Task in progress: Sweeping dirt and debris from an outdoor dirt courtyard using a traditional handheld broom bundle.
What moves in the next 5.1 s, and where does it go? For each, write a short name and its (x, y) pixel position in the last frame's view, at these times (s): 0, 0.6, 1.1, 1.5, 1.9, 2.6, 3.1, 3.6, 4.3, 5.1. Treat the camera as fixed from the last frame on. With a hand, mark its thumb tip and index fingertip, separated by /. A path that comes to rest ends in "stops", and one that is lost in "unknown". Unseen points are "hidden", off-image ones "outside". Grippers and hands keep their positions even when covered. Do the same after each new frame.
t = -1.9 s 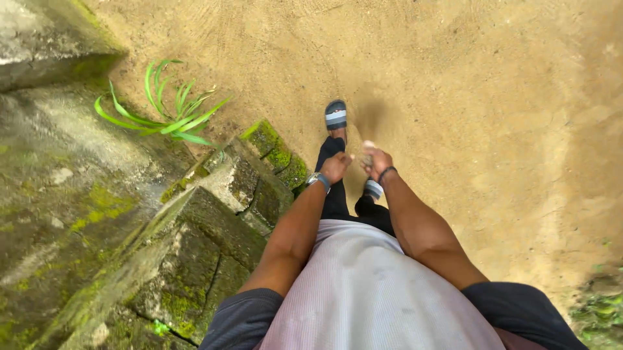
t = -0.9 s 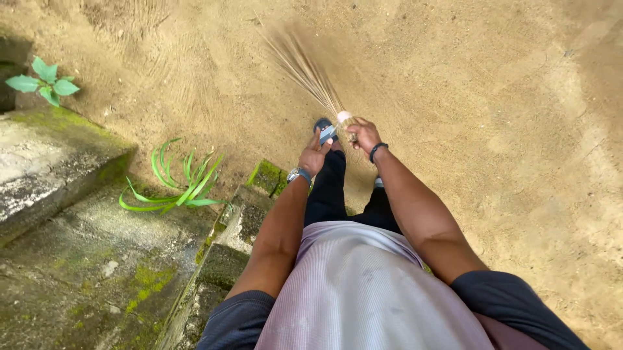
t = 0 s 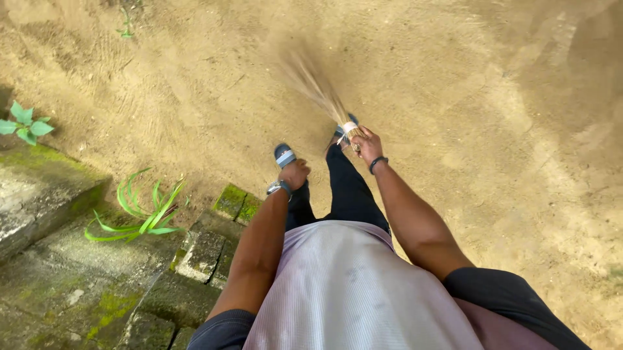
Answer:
straw broom bundle: (325, 97) (340, 66) (459, 64) outside outside outside outside outside outside (614, 59)
left hand: (309, 171)/(307, 168) (349, 125)/(346, 120) (350, 89)/(345, 84) (339, 42)/(335, 35) (360, 34)/(356, 38) outside outside outside outside outside
right hand: (351, 137)/(352, 128) (378, 104)/(375, 92) (425, 86)/(431, 87) (390, 23)/(390, 18) (453, 41)/(467, 40) outside outside outside outside (592, 94)/(594, 98)

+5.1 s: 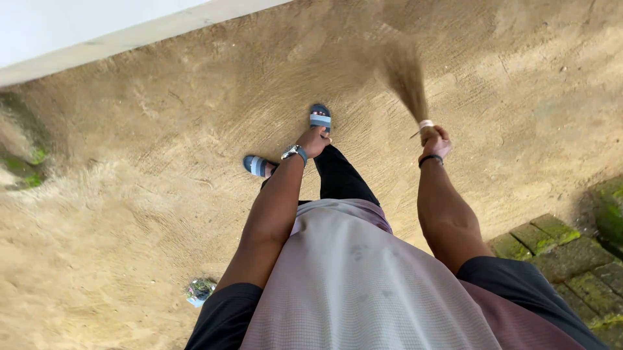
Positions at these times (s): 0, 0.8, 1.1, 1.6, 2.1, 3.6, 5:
straw broom bundle: (412, 93) (307, 108) (390, 45) (287, 49) (232, 113) (127, 71) (90, 222)
left hand: (331, 140)/(325, 129) (324, 140)/(318, 131) (326, 135)/(323, 127) (295, 145)/(290, 139) (275, 155)/(271, 151) (193, 166)/(194, 164) (106, 184)/(109, 185)
right hand: (428, 128)/(433, 123) (358, 113)/(354, 105) (412, 75)/(416, 66) (304, 84)/(302, 71) (279, 116)/(273, 102) (149, 89)/(152, 81) (75, 187)/(77, 185)

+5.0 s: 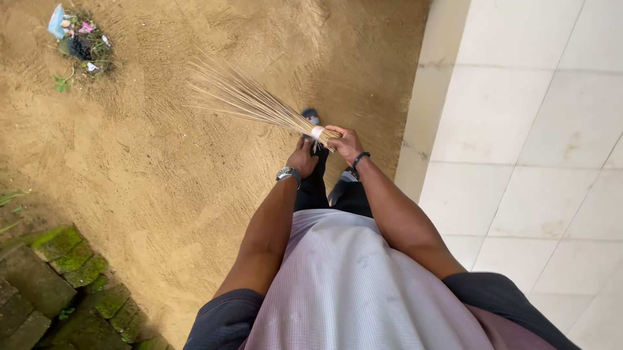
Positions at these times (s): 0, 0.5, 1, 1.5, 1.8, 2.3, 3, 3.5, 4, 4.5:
straw broom bundle: (277, 113) (418, 59) (342, 29) (321, 36) (321, 87) (262, 125) (223, 152) (257, 191) (228, 185) (180, 156)
left hand: (317, 157)/(311, 141) (335, 136)/(329, 127) (377, 90)/(367, 85) (364, 121)/(357, 121) (357, 130)/(349, 131) (364, 147)/(359, 144) (334, 198)/(331, 197) (322, 212)/(317, 209) (304, 216)/(302, 214) (254, 182)/(254, 180)
right hand: (327, 144)/(326, 128) (409, 82)/(419, 74) (387, 55)/(385, 38) (371, 58)/(364, 49) (344, 95)/(345, 97) (313, 124)/(312, 127) (261, 161)/(264, 159) (252, 176)/(255, 182) (257, 177)/(260, 175) (178, 138)/(186, 128)

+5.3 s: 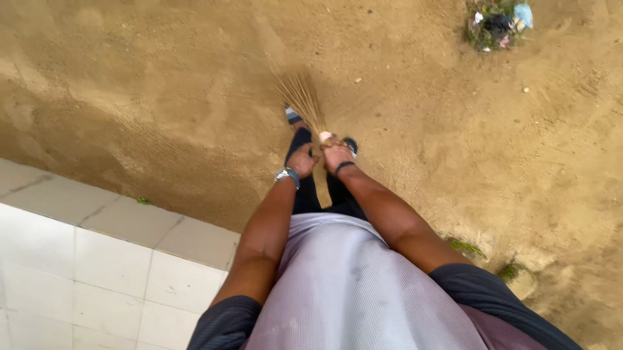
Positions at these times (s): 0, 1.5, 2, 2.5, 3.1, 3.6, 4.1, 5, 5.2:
straw broom bundle: (311, 114) outside outside outside outside outside outside outside outside
left hand: (319, 157)/(312, 143) (355, 53)/(349, 46) (359, 39)/(355, 39) outside outside outside outside outside outside
right hand: (329, 159)/(322, 144) (404, 36)/(400, 40) (410, 6)/(416, 17) outside outside outside outside outside outside

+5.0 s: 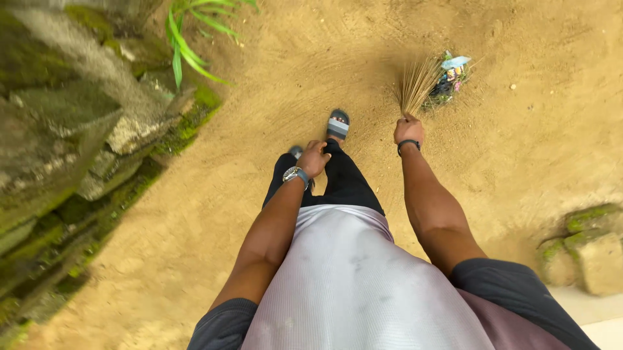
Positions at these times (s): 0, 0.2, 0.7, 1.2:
straw broom bundle: (414, 94) (397, 84) (382, 66) (379, 125)
left hand: (329, 156)/(324, 145) (339, 141)/(335, 131) (318, 100)/(318, 93) (300, 79)/(301, 73)
right hand: (402, 119)/(405, 110) (392, 115)/(395, 105) (389, 95)/(383, 91) (358, 165)/(356, 162)

